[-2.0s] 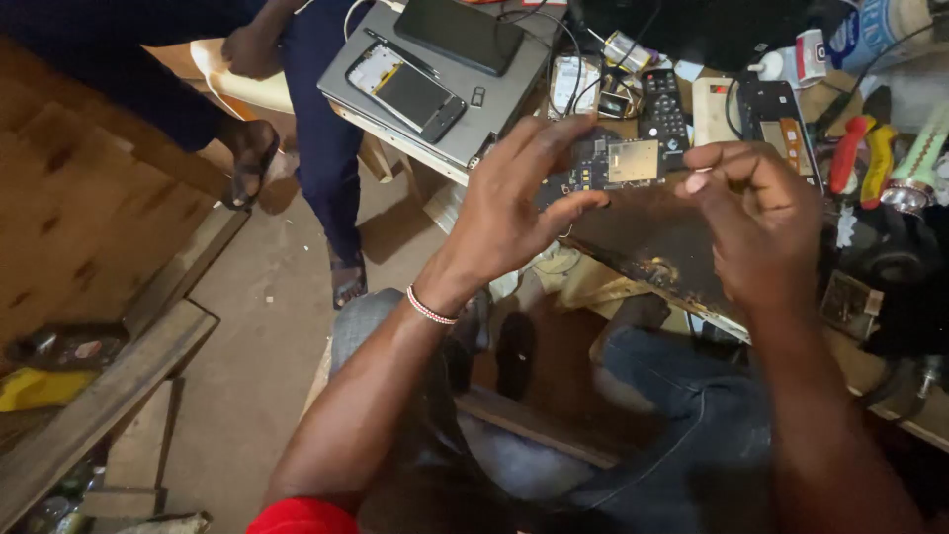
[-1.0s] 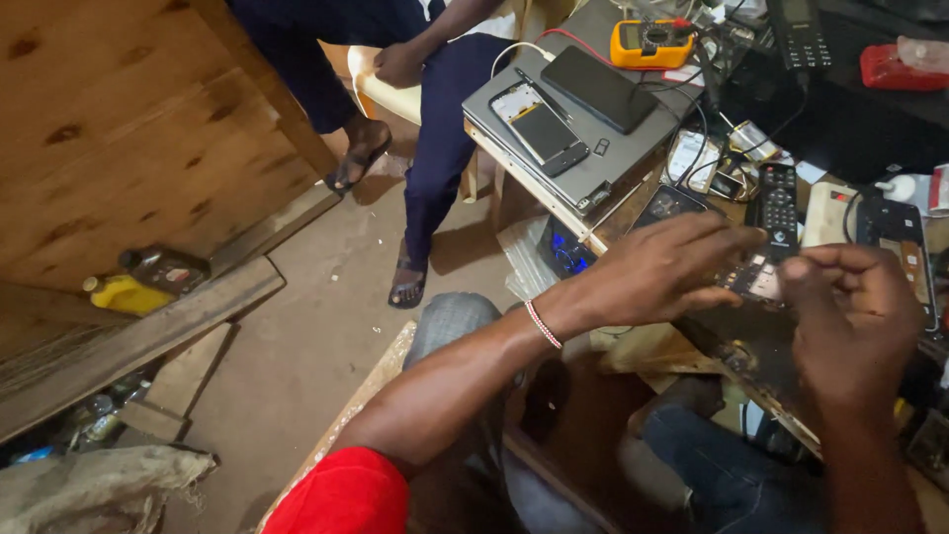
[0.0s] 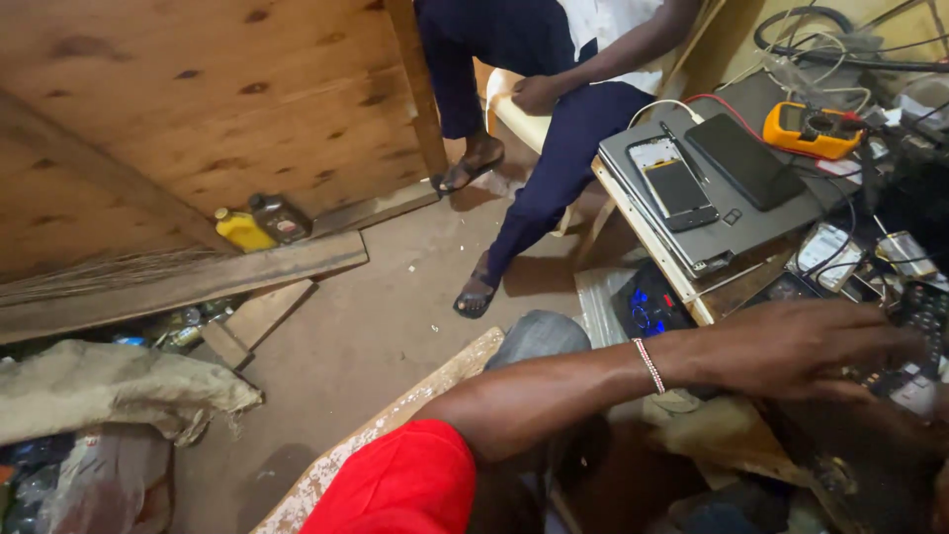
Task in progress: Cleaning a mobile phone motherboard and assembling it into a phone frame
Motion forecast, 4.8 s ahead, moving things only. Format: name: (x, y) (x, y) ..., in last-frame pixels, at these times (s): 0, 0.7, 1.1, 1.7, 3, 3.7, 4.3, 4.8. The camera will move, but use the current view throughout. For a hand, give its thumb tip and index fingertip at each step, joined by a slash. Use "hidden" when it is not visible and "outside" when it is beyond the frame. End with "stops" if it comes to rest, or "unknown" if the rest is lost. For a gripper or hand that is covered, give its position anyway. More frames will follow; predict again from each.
phone motherboard: (908, 383) (914, 395) (909, 385) (936, 401) (947, 395) (937, 405) (948, 397) (890, 311)
left hand: (867, 400)/(916, 340) (879, 412)/(917, 349) (892, 415)/(929, 344) (902, 423)/(938, 356) (898, 415)/(933, 340) (893, 428)/(943, 355) (902, 418)/(938, 345) (871, 337)/(874, 268)
right hand: (935, 367)/(942, 349) outside outside (941, 398)/outside outside outside outside outside

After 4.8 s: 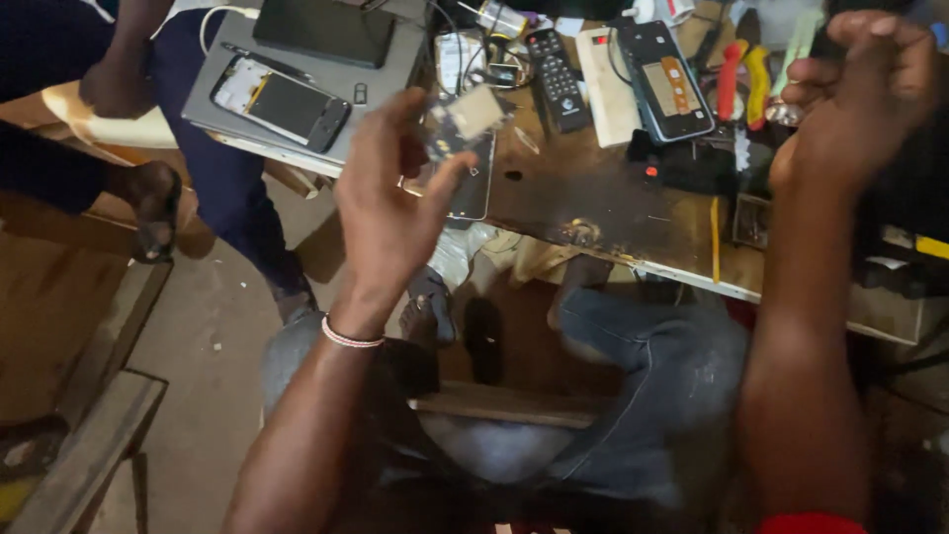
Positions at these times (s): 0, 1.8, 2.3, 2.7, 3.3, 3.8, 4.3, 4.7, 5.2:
phone motherboard: (461, 122) (500, 152) (497, 144) (474, 152) (483, 167) (485, 150) (484, 168) (479, 165) (497, 148)
crumpled white tissue: hidden hidden (579, 130) (523, 145) (527, 146) (563, 124) (524, 153) (519, 177) (610, 112)
left hand: (472, 154)/(416, 94) (506, 185)/(473, 118) (497, 181)/(456, 109) (489, 180)/(445, 120) (496, 194)/(449, 137) (496, 190)/(444, 135) (494, 196)/(455, 141) (496, 195)/(458, 139) (492, 183)/(453, 113)

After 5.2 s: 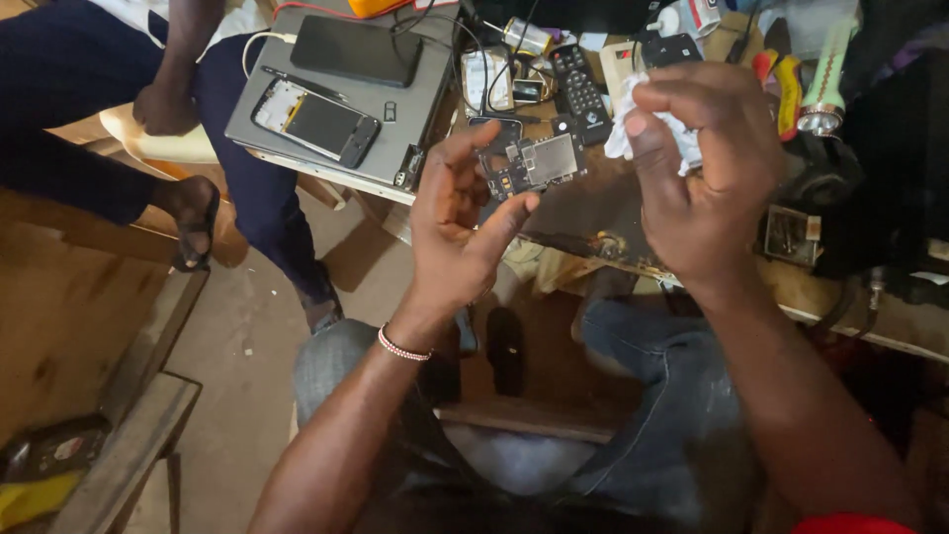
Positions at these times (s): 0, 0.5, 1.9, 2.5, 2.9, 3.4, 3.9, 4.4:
phone motherboard: (534, 163) (523, 156) (530, 177) (536, 181) (528, 176) (531, 175) (532, 179) (540, 185)
crumpled white tissue: (648, 128) (601, 151) (568, 176) (583, 183) (568, 179) (567, 181) (572, 180) (584, 180)
left hand: (529, 196)/(492, 130) (526, 192)/(481, 129) (545, 207)/(512, 149) (545, 210)/(515, 152) (540, 203)/(510, 143) (542, 204)/(516, 149) (544, 208)/(516, 155) (551, 215)/(526, 160)
right hand: (640, 108)/(643, 94) (594, 150)/(597, 129) (562, 171)/(552, 159) (566, 173)/(566, 157) (555, 174)/(552, 162) (569, 167)/(549, 166) (567, 174)/(556, 170) (574, 167)/(568, 162)

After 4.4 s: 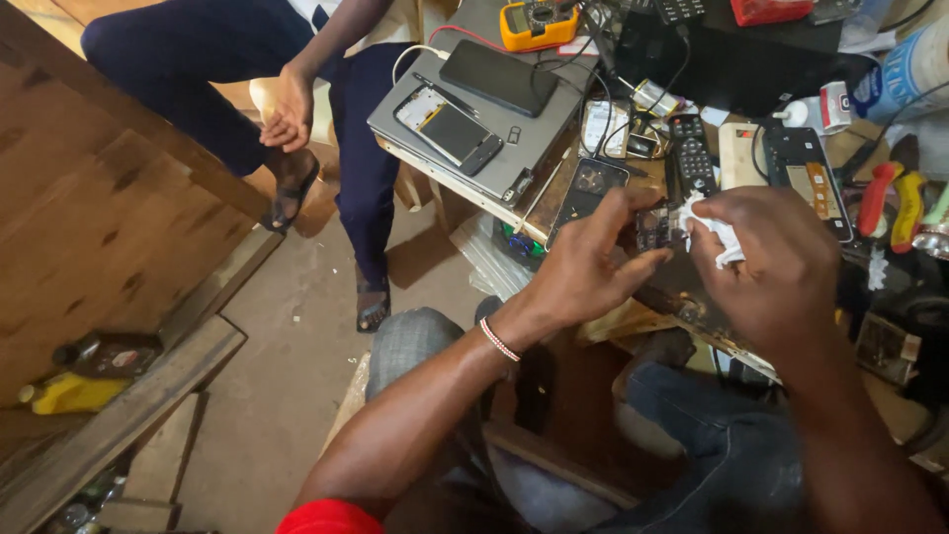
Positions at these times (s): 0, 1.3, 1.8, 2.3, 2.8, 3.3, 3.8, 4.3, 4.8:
phone motherboard: (661, 227) (669, 220) (660, 212) (660, 207) (652, 220) (650, 221) (665, 202) (656, 207) (648, 211)
crumpled white tissue: (710, 231) (730, 217) (720, 220) (716, 222) (697, 228) (684, 231) (784, 211) (700, 223) (684, 216)
left hand: (665, 257)/(654, 201) (666, 252)/(652, 192) (658, 241)/(643, 182) (660, 239)/(643, 178) (662, 249)/(649, 188) (663, 248)/(650, 190) (654, 234)/(641, 168) (654, 237)/(638, 172) (658, 242)/(642, 177)
right hand: (702, 218)/(699, 212) (726, 201)/(721, 184) (708, 210)/(710, 190) (709, 213)/(705, 197) (702, 220)/(686, 207) (690, 226)/(675, 215) (765, 189)/(773, 177) (702, 222)/(701, 204) (684, 230)/(674, 212)

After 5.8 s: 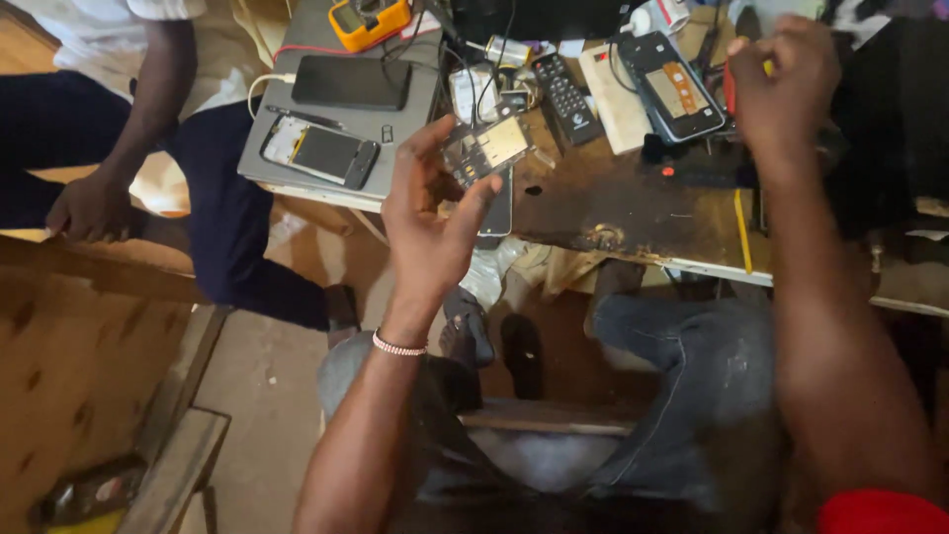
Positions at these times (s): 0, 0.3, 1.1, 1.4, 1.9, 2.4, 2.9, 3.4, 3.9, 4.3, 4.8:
phone motherboard: (488, 150) (509, 158) (552, 108) (554, 141) (552, 117) (523, 141) (564, 115) (476, 209) (461, 232) (482, 217) (474, 216)
left hand: (496, 176)/(448, 126) (516, 193)/(480, 133) (336, 298)/(322, 286) (360, 403)/(335, 385) (358, 398)/(342, 394) (359, 391)/(338, 387) (358, 220)/(352, 216) (384, 197)/(344, 160) (386, 200)/(354, 172) (360, 201)/(339, 179) (340, 203)/(334, 197)
right hand: (747, 51)/(753, 63) (525, 162)/(518, 105) (557, 106)/(559, 85) (553, 136)/(550, 119) (544, 123)/(541, 100) (517, 143)/(516, 117) (572, 109)/(584, 79) (482, 185)/(481, 165) (461, 220)/(459, 195) (483, 205)/(483, 180) (474, 204)/(475, 179)

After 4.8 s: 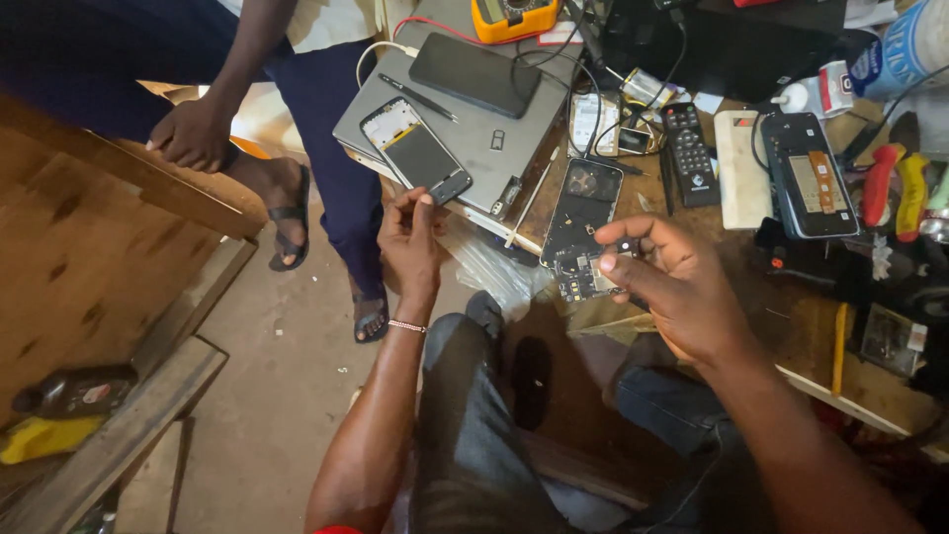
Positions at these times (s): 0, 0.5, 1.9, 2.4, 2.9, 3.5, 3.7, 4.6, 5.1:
phone motherboard: (593, 270) (592, 275) (571, 330) (585, 301) (585, 302) (575, 278) (577, 271) (604, 277) (605, 274)
black phone frame with silver plate and yellow strip: (415, 151) (415, 150) (530, 282) stops
left hand: (429, 199)/(424, 191) (429, 198)/(421, 192) (533, 285)/(533, 264) stops
right hand: (602, 260)/(603, 230) (596, 263)/(598, 233) (562, 298)/(566, 292) (583, 271)/(576, 259) (583, 277)/(576, 257) (594, 286)/(584, 248) (600, 285)/(593, 249) (600, 303)/(597, 276) (613, 271)/(598, 263)

